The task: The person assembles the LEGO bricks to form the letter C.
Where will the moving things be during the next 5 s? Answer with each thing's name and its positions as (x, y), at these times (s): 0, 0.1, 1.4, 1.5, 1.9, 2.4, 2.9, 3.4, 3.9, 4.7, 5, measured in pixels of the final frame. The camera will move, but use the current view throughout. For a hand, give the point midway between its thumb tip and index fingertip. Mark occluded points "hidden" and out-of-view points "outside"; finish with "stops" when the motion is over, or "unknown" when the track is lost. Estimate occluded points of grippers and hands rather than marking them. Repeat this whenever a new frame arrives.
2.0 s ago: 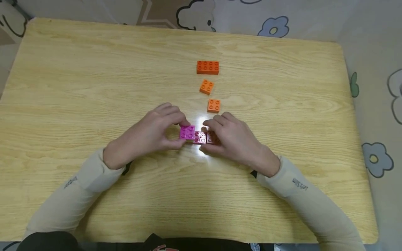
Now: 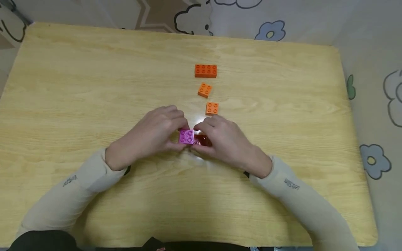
small orange square brick: (212, 109) (212, 109) (212, 109) (212, 109) (212, 109) (212, 109) (212, 109) (211, 110) (202, 108) (189, 118) (187, 125)
left hand: (186, 138) (185, 140) (188, 138) (189, 133) (194, 115) (206, 109) (211, 110) (208, 110) (200, 109) (187, 119) (185, 127)
right hand: (194, 140) (201, 141) (210, 145) stops

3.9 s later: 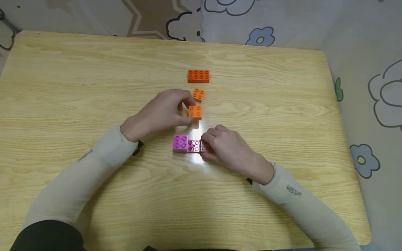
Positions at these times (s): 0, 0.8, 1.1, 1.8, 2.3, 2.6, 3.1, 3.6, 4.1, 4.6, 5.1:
small orange square brick: (195, 112) (182, 122) (180, 130) (181, 137) stops
left hand: (194, 114) (180, 124) (178, 132) (178, 138) (178, 141) stops
right hand: (204, 149) (203, 149) (203, 148) (203, 148) (203, 147) (203, 149) (183, 141) stops

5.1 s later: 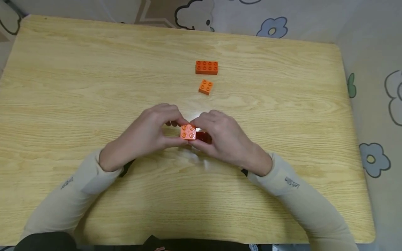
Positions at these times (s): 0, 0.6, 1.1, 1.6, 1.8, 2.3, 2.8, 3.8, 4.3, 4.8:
long red-orange brick: (207, 68) (207, 68) (207, 68) (207, 68) (207, 68) (207, 68) (206, 69) (210, 76) (210, 105) (207, 123)
right hand: (189, 136) (189, 136) (198, 131) (215, 80) (216, 70) (210, 70) (210, 72) (215, 78) (215, 107) (211, 125)

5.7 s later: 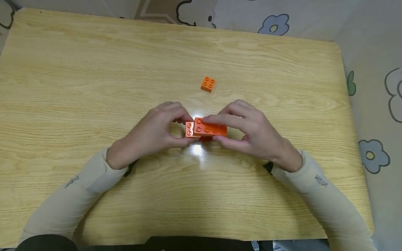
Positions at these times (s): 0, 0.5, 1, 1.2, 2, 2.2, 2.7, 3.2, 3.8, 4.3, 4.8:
left hand: (192, 134) (198, 132) (199, 132) (198, 132) (200, 131) (200, 132) (200, 129) stops

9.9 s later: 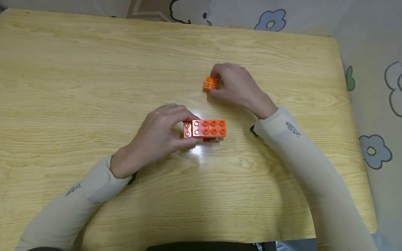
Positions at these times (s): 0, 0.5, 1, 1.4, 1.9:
small orange square brick: (210, 84) (227, 107) (231, 128) stops
left hand: (199, 133) (200, 133) (201, 131) (204, 132) (215, 132)
right hand: (211, 86) (225, 108) (226, 129) (223, 132) (222, 132)

